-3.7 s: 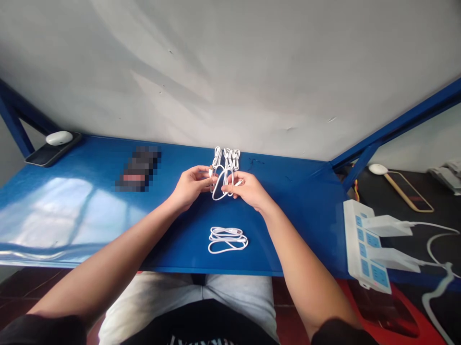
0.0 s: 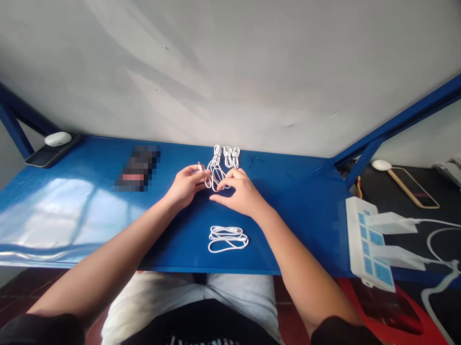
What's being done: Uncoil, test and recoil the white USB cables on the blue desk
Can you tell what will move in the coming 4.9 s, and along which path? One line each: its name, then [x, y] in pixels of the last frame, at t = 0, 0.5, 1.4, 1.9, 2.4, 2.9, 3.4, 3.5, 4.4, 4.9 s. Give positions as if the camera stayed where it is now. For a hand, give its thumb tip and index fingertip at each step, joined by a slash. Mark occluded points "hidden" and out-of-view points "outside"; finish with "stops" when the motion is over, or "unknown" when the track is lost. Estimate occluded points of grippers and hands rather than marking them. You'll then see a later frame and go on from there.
white USB cable: [215, 177] [219, 177] [221, 178] [219, 179] [222, 198] [229, 186] [263, 163] [266, 163] [265, 190] [257, 185]
left hand: [212, 172]/[205, 170] [215, 173]/[206, 170] [217, 174]/[212, 171] [218, 175]/[214, 171] [221, 186]/[223, 185] [214, 178]/[216, 174] [201, 171]/[200, 168] [197, 165]/[195, 161] [190, 183]/[189, 183] [257, 199]/[255, 189]
right hand: [215, 194]/[218, 192] [232, 168]/[234, 172] [236, 169]/[242, 171] [218, 189]/[227, 171] [225, 190]/[222, 186] [260, 160]/[261, 158] [327, 146]/[333, 142] [340, 149]/[348, 144] [337, 146]/[341, 149] [298, 137]/[304, 137]

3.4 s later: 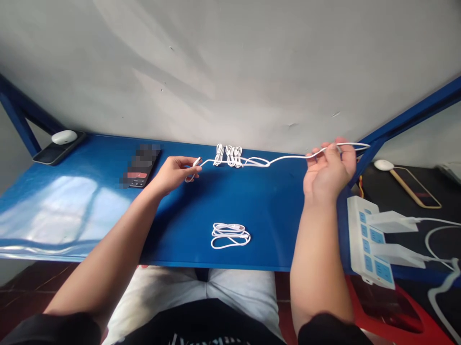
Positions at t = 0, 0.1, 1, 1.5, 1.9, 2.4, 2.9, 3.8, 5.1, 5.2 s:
white USB cable: [265, 162] [268, 162] [267, 188] [259, 184] [257, 188] [252, 180] [251, 185] [248, 186] [247, 191] [248, 191]
left hand: [205, 169]/[203, 166] [200, 163]/[198, 160] [194, 181]/[192, 181] [259, 197]/[257, 187] [250, 186]/[256, 190] [244, 176]/[249, 172] [247, 181]/[250, 181] [243, 182]/[244, 175] [239, 182]/[245, 183] [238, 181]/[245, 183]
right hand: [328, 146]/[334, 142] [342, 148]/[350, 144] [338, 146]/[343, 148] [300, 136]/[306, 136] [279, 146]/[284, 147] [265, 159]/[262, 166] [258, 177]/[263, 190] [291, 186]/[287, 187] [252, 188]/[248, 188] [253, 188]/[249, 187]

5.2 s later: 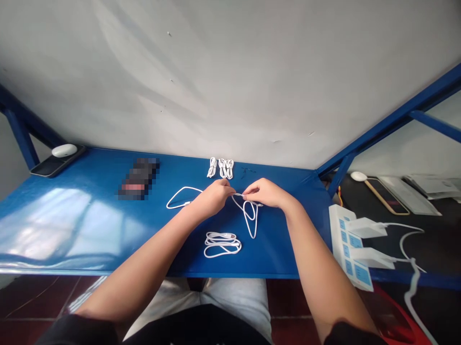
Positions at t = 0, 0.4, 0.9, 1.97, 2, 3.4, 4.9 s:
white USB cable: [239, 201] [235, 195] [236, 199] [248, 179] [249, 179] [233, 190] [229, 197]
left hand: [230, 191]/[236, 194] [223, 183]/[227, 189] [233, 193]/[234, 194] [219, 181]/[216, 186] [219, 181]/[215, 186] [251, 187]/[254, 181] [209, 203]/[203, 203]
right hand: [244, 198]/[240, 197] [248, 198]/[236, 190] [236, 188]/[235, 193] [287, 168]/[295, 184] [287, 168]/[294, 183] [258, 183]/[259, 185] [262, 192]/[273, 194]

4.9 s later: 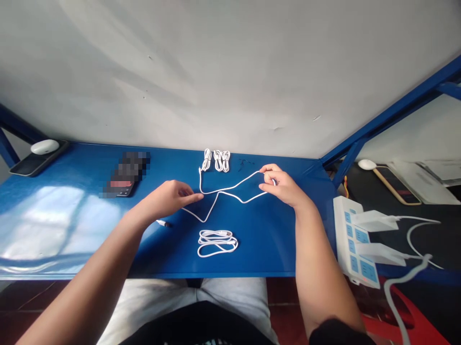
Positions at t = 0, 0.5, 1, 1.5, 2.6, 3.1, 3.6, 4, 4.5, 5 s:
white USB cable: [223, 193] [212, 203] [203, 201] [206, 223] [227, 206] [218, 211] [204, 205] [200, 196] [231, 170] [210, 181]
left hand: [201, 200]/[195, 201] [163, 212]/[160, 215] [129, 202]/[127, 206] [96, 185]/[100, 192] [183, 165]/[193, 169] [203, 166]/[207, 182] [178, 160]/[187, 163] [201, 168]/[206, 178] [211, 179]/[205, 204] [210, 180]/[199, 195]
right hand: [260, 187]/[272, 188] [232, 193]/[228, 188] [233, 198]/[235, 203] [294, 195]/[293, 202] [210, 177]/[211, 181] [204, 182]/[202, 178] [191, 197]/[196, 202] [196, 204]/[204, 208] [202, 207]/[212, 201] [216, 179]/[220, 189]

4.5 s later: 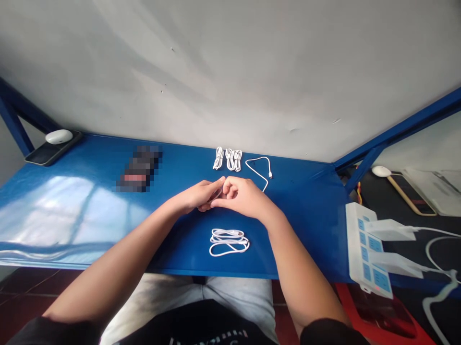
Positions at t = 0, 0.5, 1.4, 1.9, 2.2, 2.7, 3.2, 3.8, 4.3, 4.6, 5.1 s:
white USB cable: [249, 170] [227, 180] [205, 192] [222, 186] [218, 194] [216, 179] [210, 174] [204, 174] [184, 170] [207, 184] [214, 189]
left hand: [228, 177]/[219, 202] [228, 178]/[215, 193] [194, 147]/[197, 166] [221, 169]/[223, 192] [228, 177]/[225, 200] [225, 174]/[218, 188] [218, 165]/[210, 182] [209, 159]/[216, 159] [182, 148]/[183, 159] [218, 165]/[214, 177] [234, 188]/[224, 189]
right hand: [217, 205]/[227, 200] [233, 178]/[235, 188] [209, 205]/[217, 214] [213, 201]/[214, 203] [215, 196]/[226, 191] [232, 187]/[237, 183] [240, 167]/[240, 165] [226, 171]/[228, 174] [217, 188]/[217, 187] [218, 193]/[213, 195] [225, 174]/[224, 177]

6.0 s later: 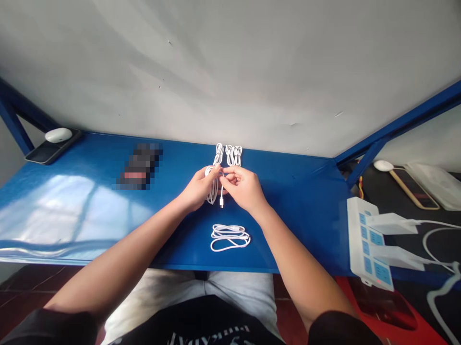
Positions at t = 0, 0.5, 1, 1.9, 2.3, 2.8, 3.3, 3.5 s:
white USB cable: [213, 186] [218, 188] [215, 188] [208, 188] [210, 191] [236, 168] [233, 173] [232, 176]
left hand: [223, 163]/[225, 172] [227, 167]/[230, 187] [229, 167]/[227, 182] [213, 172]/[217, 172] [214, 176]/[219, 178] [227, 174]/[217, 165] [229, 178]/[227, 167] [230, 181]/[232, 173]
right hand: [221, 178]/[220, 174] [233, 171]/[230, 171] [224, 175]/[222, 180] [215, 187]/[202, 183] [214, 189]/[203, 192] [229, 167]/[230, 171] [226, 171]/[228, 172] [225, 175]/[227, 174]

